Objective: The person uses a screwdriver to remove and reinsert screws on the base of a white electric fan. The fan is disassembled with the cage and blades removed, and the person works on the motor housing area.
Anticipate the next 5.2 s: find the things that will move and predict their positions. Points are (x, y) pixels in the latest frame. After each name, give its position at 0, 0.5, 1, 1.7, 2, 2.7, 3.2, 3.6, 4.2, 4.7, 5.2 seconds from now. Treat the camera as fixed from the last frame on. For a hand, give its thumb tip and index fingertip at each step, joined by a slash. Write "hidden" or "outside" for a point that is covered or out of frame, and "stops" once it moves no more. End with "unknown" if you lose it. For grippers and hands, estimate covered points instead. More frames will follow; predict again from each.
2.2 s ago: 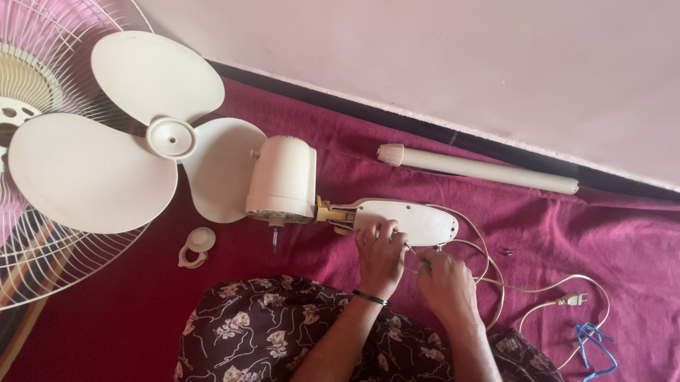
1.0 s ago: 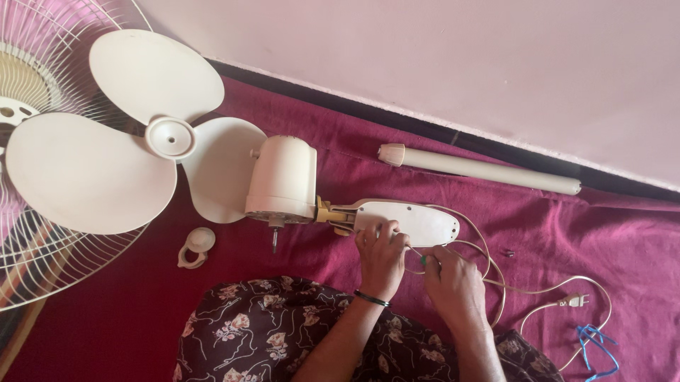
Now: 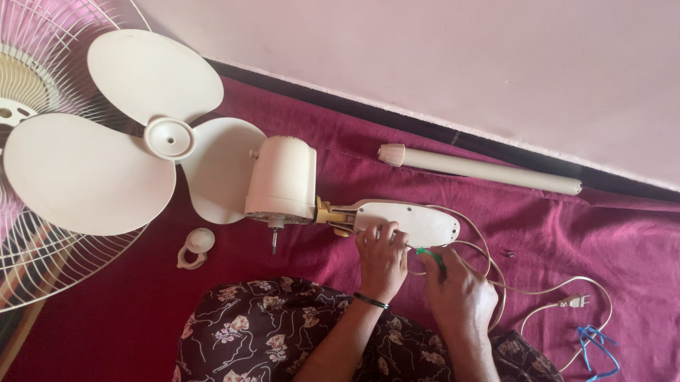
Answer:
right hand: (427, 249)/(429, 247) (428, 263)/(434, 256) (424, 254)/(438, 261) (427, 255)/(436, 263) (422, 263)/(433, 260) (420, 267)/(433, 257) (424, 261)/(439, 268) (420, 269)/(432, 251) (421, 260)/(441, 276) (428, 265)/(431, 257) (421, 257)/(439, 266)

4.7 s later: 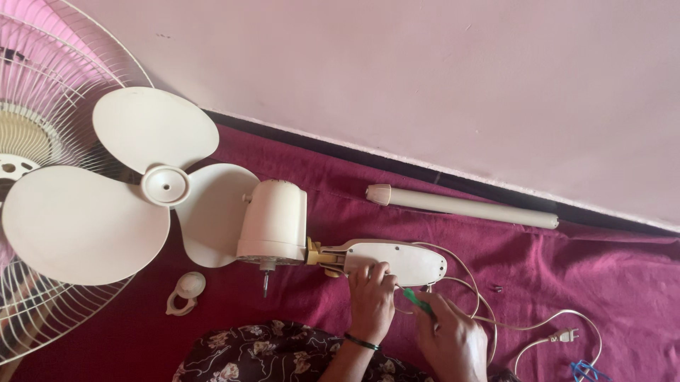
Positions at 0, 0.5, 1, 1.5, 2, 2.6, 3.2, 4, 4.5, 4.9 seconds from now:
right hand: (418, 303)/(420, 294) (411, 294)/(429, 304) (414, 297)/(428, 298) (418, 297)/(422, 293) (409, 301)/(424, 283) (406, 298)/(421, 306) (413, 299)/(420, 307) (415, 312)/(422, 294) (412, 303)/(422, 309) (416, 295)/(426, 308)

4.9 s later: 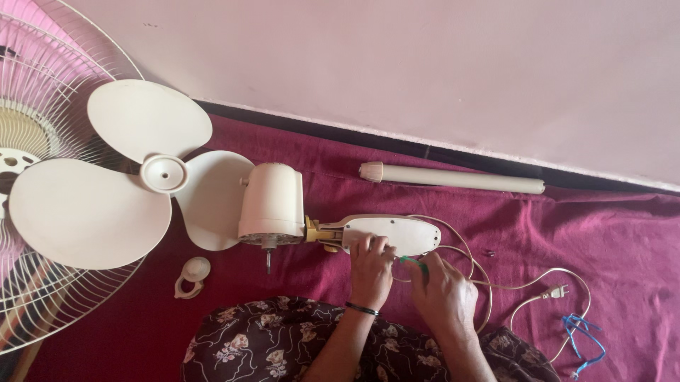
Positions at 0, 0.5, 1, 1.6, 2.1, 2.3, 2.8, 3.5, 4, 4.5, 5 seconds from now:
green-handled screwdriver: (411, 262) (410, 264) (408, 266) (408, 263) (410, 264) (411, 263) (409, 268) (424, 258) (423, 261) (423, 273) (418, 268)
right hand: (413, 260)/(423, 271) (415, 263)/(420, 267) (412, 267)/(417, 270) (413, 265)/(416, 262) (413, 267)/(422, 267) (414, 259)/(426, 269) (410, 272)/(422, 276) (404, 282)/(410, 274) (422, 266)/(431, 257) (425, 276)/(428, 272) (421, 272)/(425, 268)

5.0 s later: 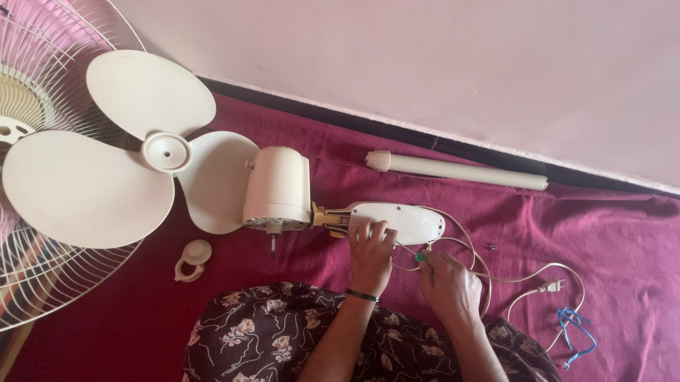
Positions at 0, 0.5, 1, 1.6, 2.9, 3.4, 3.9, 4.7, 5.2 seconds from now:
green-handled screwdriver: (420, 257) (419, 252) (414, 256) (409, 253) (587, 270) (579, 265) (576, 263) (469, 220) (464, 223)
small dark screw: (488, 246) (488, 246) (488, 246) (488, 246) hidden hidden hidden (455, 227) (456, 226)
left hand: (390, 246)/(392, 234) (394, 243)/(392, 214) (386, 245)/(383, 208) (382, 245)/(385, 208) (488, 242)/(486, 241) (484, 243)/(484, 238) (483, 233)/(478, 233) (445, 217)/(445, 216) (443, 219)/(443, 223)
right hand: (423, 261)/(426, 257) (422, 260)/(421, 249) (419, 262)/(423, 269) (409, 257)/(404, 256) (597, 271)/(588, 255) (591, 266)/(584, 249) (585, 260)/(580, 250) (461, 225)/(459, 222) (456, 225)/(455, 220)

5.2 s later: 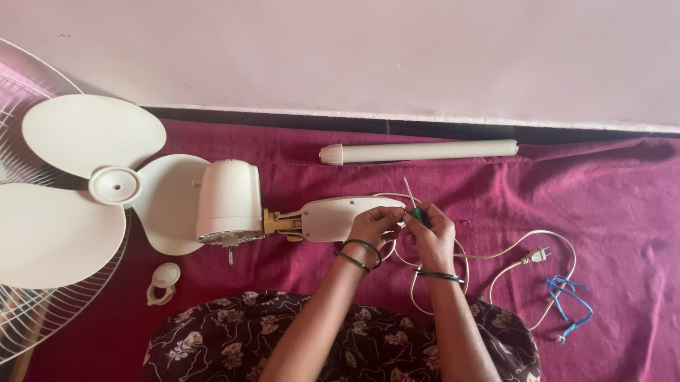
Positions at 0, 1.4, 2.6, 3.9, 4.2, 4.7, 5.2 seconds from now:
left hand: (398, 210)/(400, 214) (389, 211)/(395, 197) (401, 206)/(402, 205) stops
right hand: (408, 215)/(407, 209) (411, 209)/(409, 210) (429, 207)/(425, 201) (426, 213)/(420, 210) (424, 210)/(420, 210) (433, 218)/(423, 209) (417, 210)/(426, 211)

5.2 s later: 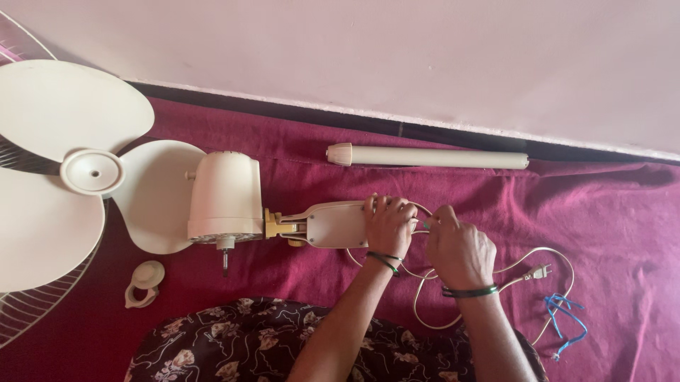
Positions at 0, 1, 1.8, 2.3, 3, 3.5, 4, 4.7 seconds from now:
green-handled screwdriver: (429, 223) (429, 219) (437, 216) (439, 213) (434, 211) (435, 215) stops
right hand: (431, 221)/(440, 222) (438, 212)/(448, 218) (436, 212)/(452, 217) (439, 213)/(452, 214) (435, 217)/(439, 203) (443, 212)/(447, 213) (429, 218)/(444, 205) (436, 210)/(454, 223)

